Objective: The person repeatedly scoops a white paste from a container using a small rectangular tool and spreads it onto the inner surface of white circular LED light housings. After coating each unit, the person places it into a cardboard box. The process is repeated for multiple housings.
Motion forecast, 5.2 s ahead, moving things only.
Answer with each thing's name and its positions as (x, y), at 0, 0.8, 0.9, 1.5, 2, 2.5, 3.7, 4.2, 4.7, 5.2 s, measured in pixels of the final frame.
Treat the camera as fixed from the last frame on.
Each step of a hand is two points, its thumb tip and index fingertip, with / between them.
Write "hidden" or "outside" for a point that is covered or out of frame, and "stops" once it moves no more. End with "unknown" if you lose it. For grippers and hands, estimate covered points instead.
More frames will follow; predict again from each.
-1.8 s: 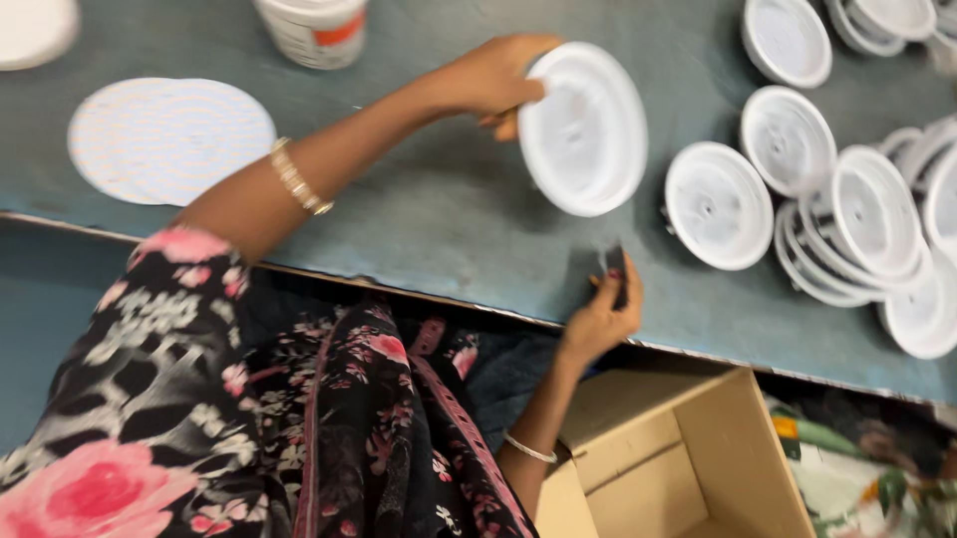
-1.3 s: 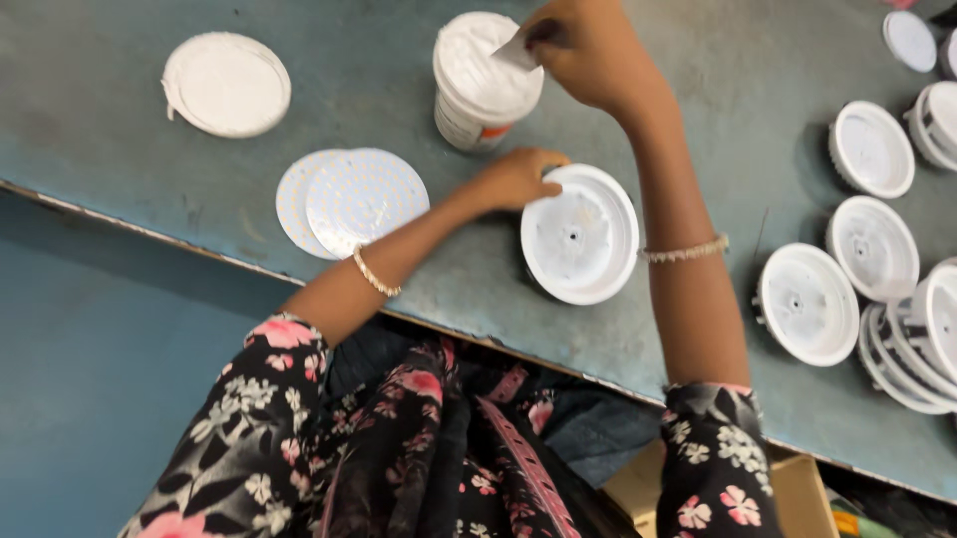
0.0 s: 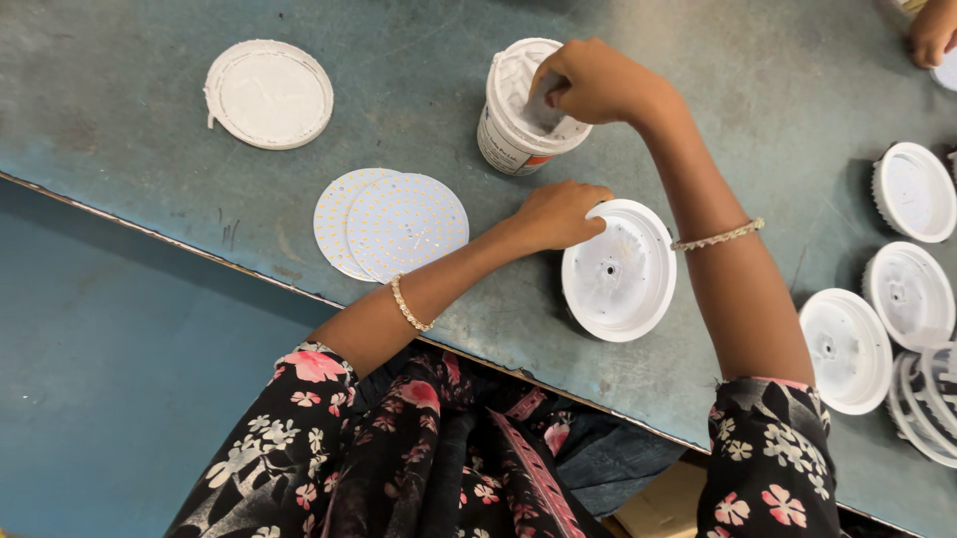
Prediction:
small rectangular metal scraper: (544, 106) (553, 93) (545, 100) (550, 82) (561, 87) (542, 89) (540, 91) (571, 93) (576, 77) (633, 103)
left hand: (598, 223)/(607, 208) (598, 224)/(606, 210) (597, 224)/(605, 211) (597, 224)/(602, 211) (597, 226)/(602, 213) (595, 226)/(602, 210) (596, 228)/(600, 215) (598, 230)/(609, 208) (593, 225)/(577, 209) (597, 228)/(564, 228)
right hand: (559, 99)/(539, 90) (556, 95)/(549, 76) (547, 106)/(543, 90) (541, 78)/(556, 61) (554, 87)/(548, 54) (536, 83)/(554, 53) (552, 93)/(576, 59) (583, 94)/(610, 67) (595, 92)/(600, 82) (651, 112)/(668, 89)

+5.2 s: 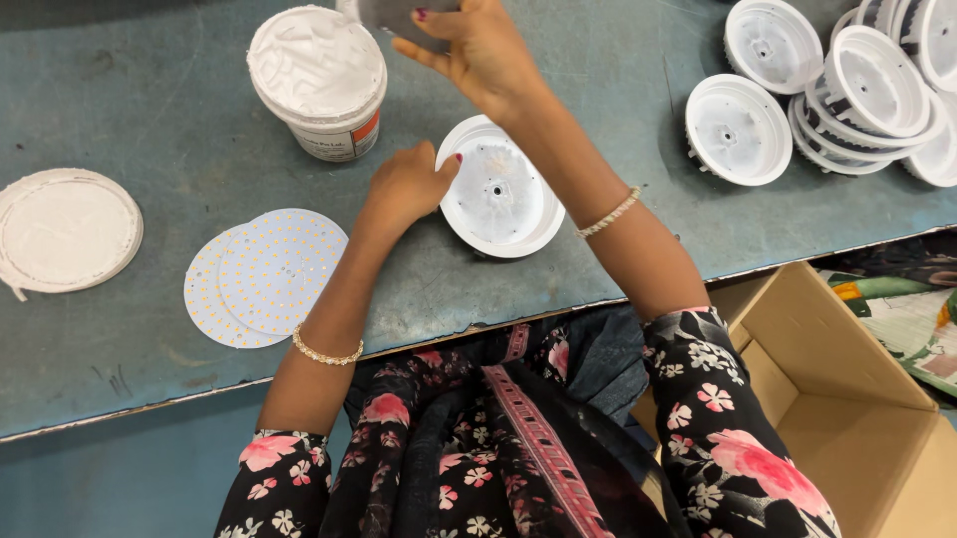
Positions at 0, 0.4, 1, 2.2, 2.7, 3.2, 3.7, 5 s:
white round light housing: (501, 188) (508, 188) (518, 177) (534, 183) (530, 164) (524, 171) (525, 170) (522, 178)
small rectangular metal scraper: (398, 18) (593, 55) (543, 171) (568, 147) (535, 199) (553, 213) (554, 214) (553, 181)
left hand: (457, 158)/(431, 174) (454, 151)/(440, 184) (482, 125)/(459, 161) (525, 141)/(508, 168) (515, 132)/(499, 160) (502, 127)/(483, 156) (507, 135)/(491, 166) (507, 139)/(490, 169)
right hand: (420, 17)/outside (612, 73)/(605, 27) (548, 187)/(545, 153) (559, 149)/(561, 154) (528, 197)/(512, 175) (571, 217)/(547, 206) (551, 215)/(541, 195) (547, 184)/(528, 167)

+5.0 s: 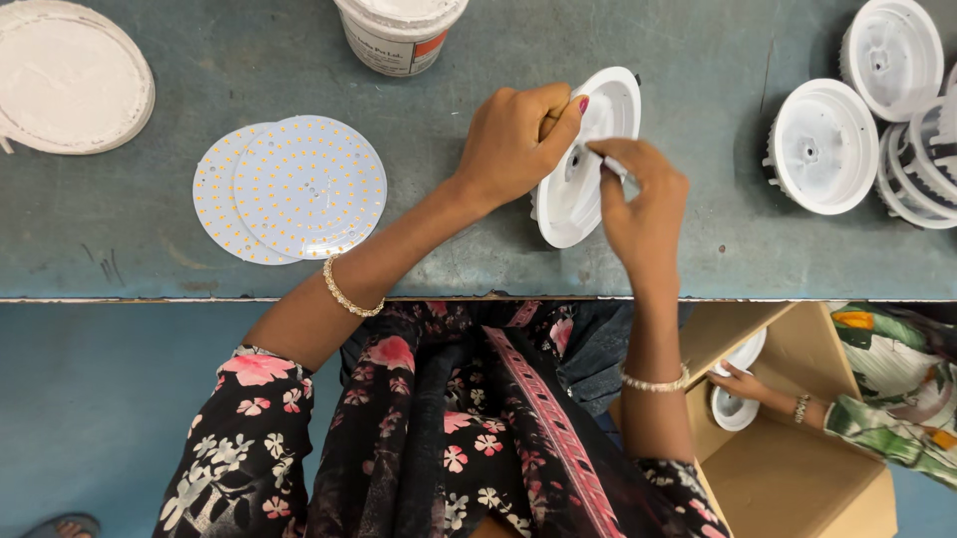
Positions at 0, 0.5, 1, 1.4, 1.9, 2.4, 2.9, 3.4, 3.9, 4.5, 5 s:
white round light housing: (583, 158) (593, 150) (603, 148) (602, 154) (597, 171) (597, 175) (609, 154) (612, 164) (620, 174) (631, 193) (626, 184)
small rectangular metal scraper: (618, 170) (647, 140) (647, 150) (608, 132) (617, 135) (586, 219) (601, 218) (588, 179) (639, 155) (637, 129) (649, 148)
left hand: (580, 104)/(547, 135) (580, 98)/(547, 131) (578, 99)/(549, 131) (584, 98)/(557, 128) (581, 98)/(550, 125) (563, 89)/(529, 119) (563, 90)/(529, 127) (571, 87)/(532, 119) (566, 81)/(523, 118) (568, 86)/(527, 115) (564, 71)/(522, 104)
right hand: (608, 171)/(594, 145) (635, 148)/(632, 117) (633, 155)/(636, 140) (598, 142)/(601, 116) (609, 147)/(598, 111) (608, 242)/(571, 219) (594, 226)/(588, 190) (584, 180)/(567, 145) (639, 169)/(622, 141) (628, 142)/(615, 114) (638, 159)/(624, 130)

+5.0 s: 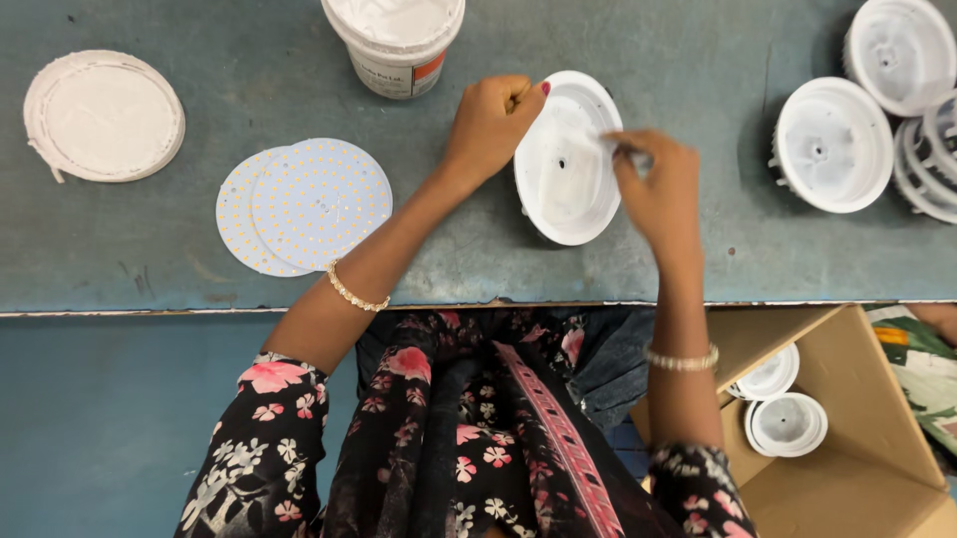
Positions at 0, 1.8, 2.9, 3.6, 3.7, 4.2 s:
white round light housing: (568, 158) (579, 174) stops
small rectangular metal scraper: (625, 151) outside outside (488, 145) (476, 183) (590, 236)
round LED plate with metal back: (321, 203) (318, 200) (357, 223) (452, 193) (465, 190) (501, 209)
left hand: (542, 88)/(508, 120) (403, 220)/(297, 136) (276, 246)/(353, 159) (366, 192)/(445, 128) (385, 191)/(469, 129) (440, 216)/(505, 155)
right hand: (616, 161)/(601, 136) outside outside (499, 171)/(480, 118) (502, 220)/(481, 164) (573, 232)/(565, 196)

